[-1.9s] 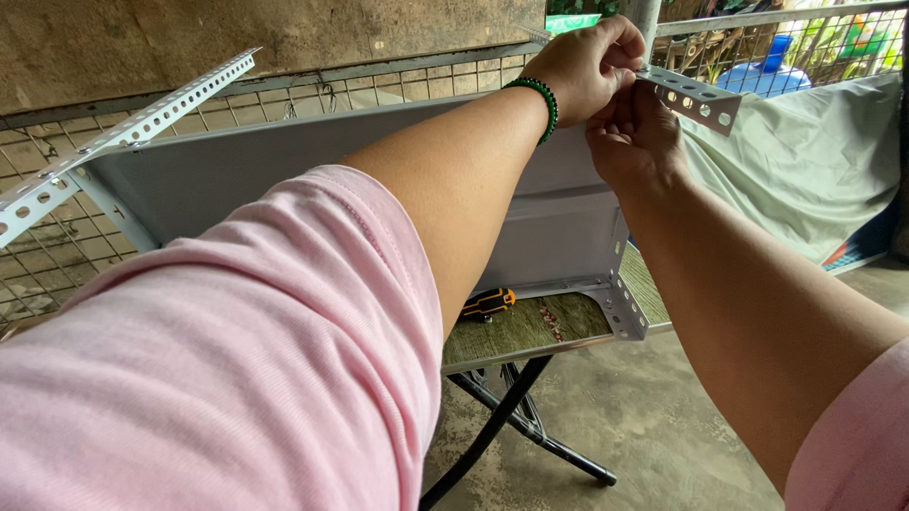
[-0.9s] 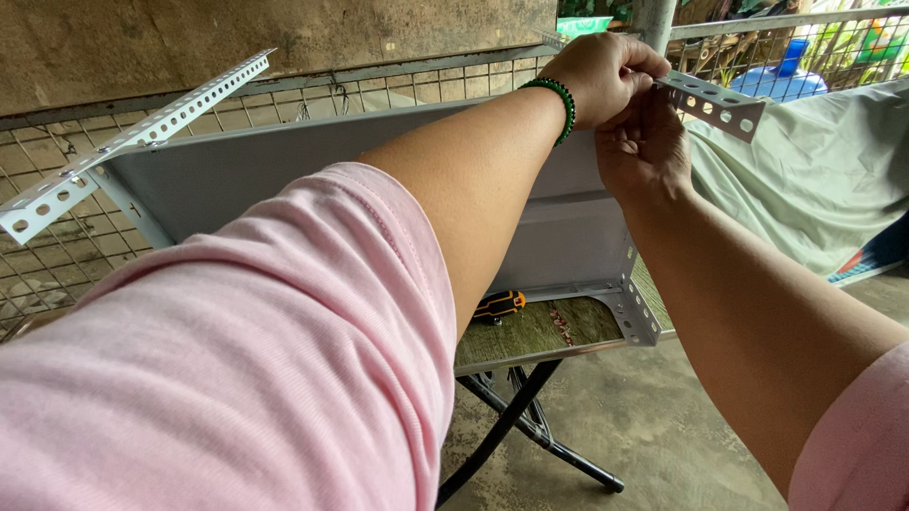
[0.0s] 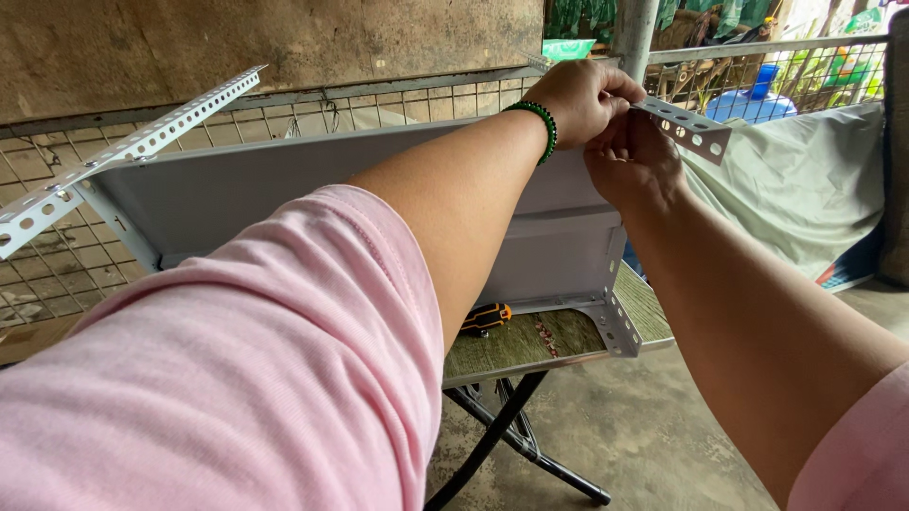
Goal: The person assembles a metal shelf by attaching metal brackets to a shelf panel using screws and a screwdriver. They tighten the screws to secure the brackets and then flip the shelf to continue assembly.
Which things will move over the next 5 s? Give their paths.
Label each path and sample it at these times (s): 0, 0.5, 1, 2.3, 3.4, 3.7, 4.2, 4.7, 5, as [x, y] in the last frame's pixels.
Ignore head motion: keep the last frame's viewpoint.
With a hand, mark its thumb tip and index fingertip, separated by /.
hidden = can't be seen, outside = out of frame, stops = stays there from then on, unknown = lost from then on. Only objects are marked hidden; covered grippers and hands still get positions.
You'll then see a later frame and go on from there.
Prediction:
perforated metal angle bracket: [685, 128] [685, 127] [682, 127] [672, 129] [680, 126] [683, 124] [688, 122] [718, 103] [718, 103]
grey metal shelf panel: [384, 227] [386, 230] [384, 230] [381, 226] [382, 224] [384, 222] [383, 223] [400, 220] [424, 222]
left hand: [626, 105]/[639, 96] [627, 105]/[639, 97] [625, 106]/[635, 97] [620, 106]/[631, 99] [626, 104]/[636, 100] [625, 100]/[633, 94] [621, 97]/[622, 69] [621, 91]/[624, 87] [520, 119]/[578, 82]
right hand: [637, 108]/[636, 104] [636, 103]/[630, 98] [627, 109]/[628, 107] [633, 103]/[628, 100] [624, 98]/[623, 99] [634, 119]/[629, 112] [639, 108]/[630, 107] [658, 199]/[661, 203] [587, 248]/[587, 249]

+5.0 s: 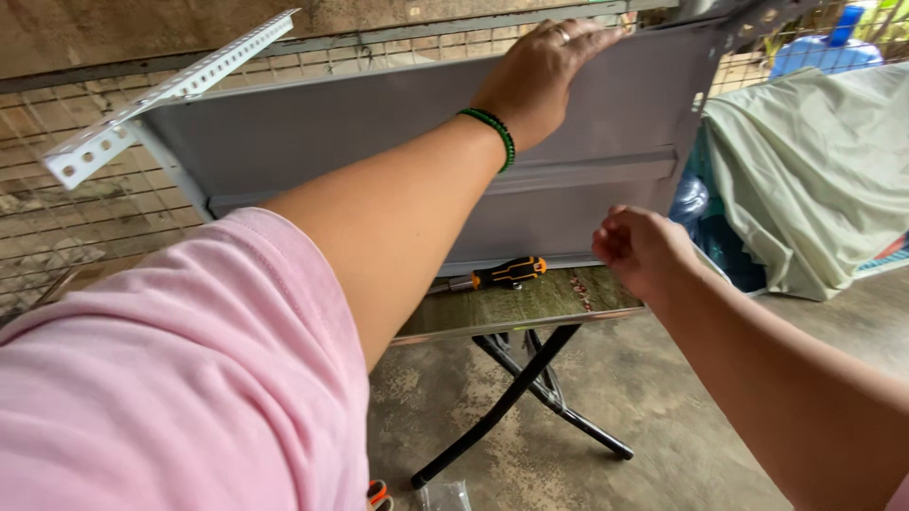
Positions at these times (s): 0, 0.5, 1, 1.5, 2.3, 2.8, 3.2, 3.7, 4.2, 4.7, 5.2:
perforated metal angle bracket: [760, 17] hidden hidden hidden hidden [779, 22] [797, 36] [757, 49] [782, 36] [743, 59] [740, 49]
grey metal shelf panel: [447, 177] [428, 186] [428, 186] [428, 186] [428, 186] [428, 186] [428, 186] [434, 175] [430, 176] [432, 181] [425, 177]
left hand: [551, 73]/[615, 31] [440, 152]/[495, 94] [346, 211]/[380, 184] [254, 223]/[257, 203] [440, 205]/[437, 198] [653, 1]/outside [698, 14]/[703, 7] [700, 30]/[707, 21] [704, 27]/[711, 17] [692, 59]/[698, 42] [683, 54]/[695, 40]
right hand: [616, 214]/[616, 215] [519, 287]/[511, 268] [523, 284]/[524, 274] [471, 225]/[467, 223] [553, 191]/[542, 190] outside outside [826, 28]/[792, 41] outside/[826, 11] [841, 59]/[819, 68] [707, 59]/[693, 58]

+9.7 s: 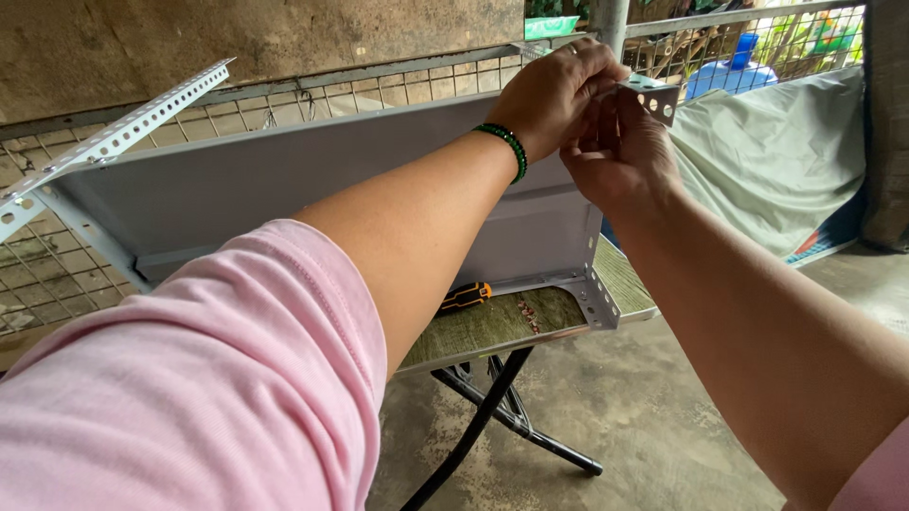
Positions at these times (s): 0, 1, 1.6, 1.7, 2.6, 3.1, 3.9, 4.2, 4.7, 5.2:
perforated metal angle bracket: [650, 95] [648, 94] [651, 60] [641, 63] hidden hidden hidden hidden hidden hidden
left hand: [604, 85]/[617, 72] [612, 85]/[617, 80] [581, 83]/[612, 32] [584, 78]/[625, 20] [274, 234]/[295, 179] [204, 343]/[196, 293] outside outside outside [487, 420]/[483, 420]
right hand: [625, 91]/[619, 93] [621, 88]/[616, 88] [600, 167]/[602, 165] [594, 176]/[598, 173] [407, 270]/[419, 236] [318, 340]/[310, 340] outside outside/[376, 510] [415, 494]/[406, 492] [489, 386]/[480, 377]

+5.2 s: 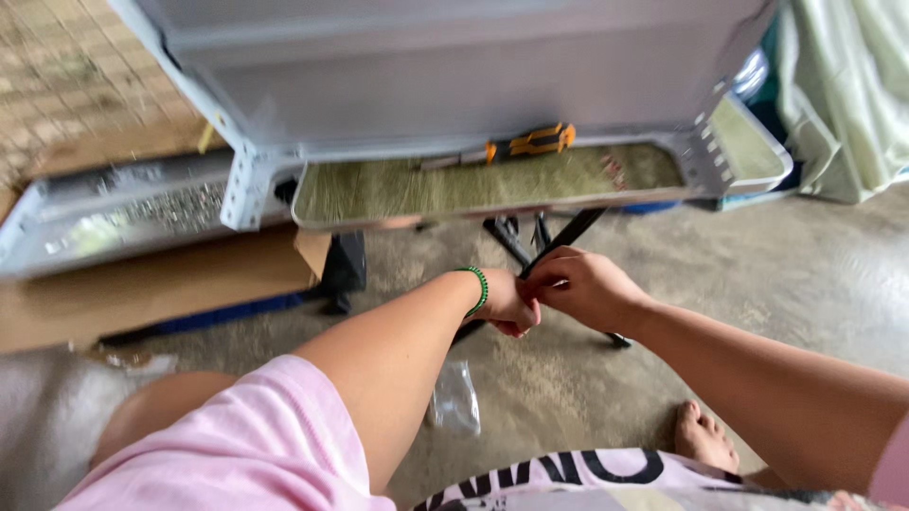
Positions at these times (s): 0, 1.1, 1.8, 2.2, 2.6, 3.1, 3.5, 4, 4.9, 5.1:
grey metal shelf panel: [462, 50] [462, 50] [462, 50] [432, 76] [429, 82] [436, 82] stops
left hand: [527, 329]/[522, 328] outside outside outside outside outside outside outside outside outside
right hand: [538, 295]/[529, 285] outside outside outside [803, 79]/[794, 76] outside outside outside outside outside

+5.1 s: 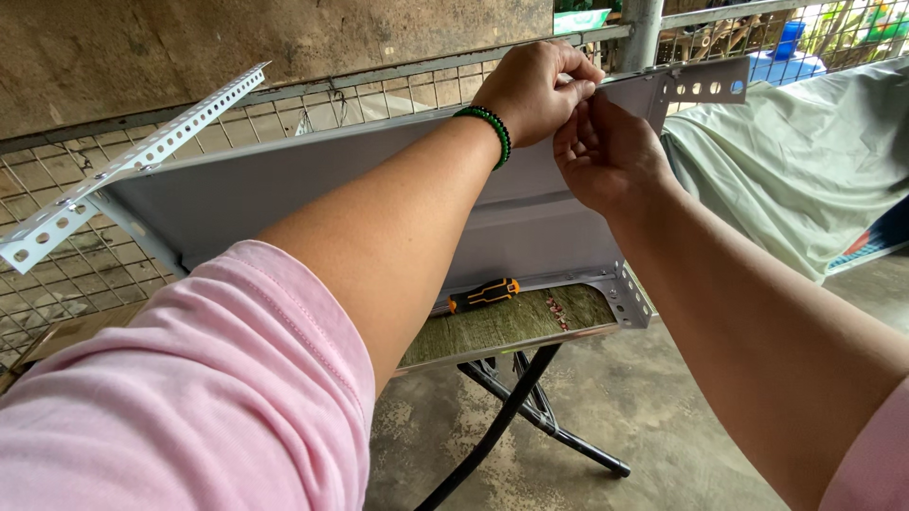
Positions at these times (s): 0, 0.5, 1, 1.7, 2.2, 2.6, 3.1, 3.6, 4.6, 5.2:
left hand: [594, 87]/[598, 76] [592, 86]/[596, 78] [588, 84]/[597, 78] [590, 88]/[596, 79] [583, 86]/[591, 77] [588, 87]/[594, 77] [583, 86]/[578, 57] [587, 94]/[591, 69] [586, 90]/[602, 81] [588, 89]/[601, 84]
right hand: [603, 94]/[591, 97] [601, 93]/[586, 101] [599, 94]/[593, 96] [597, 90]/[590, 94] [598, 94]/[589, 92] [592, 95]/[587, 95] [596, 88]/[579, 88] [589, 97]/[581, 97] [590, 98]/[580, 98] [633, 179]/[623, 185]

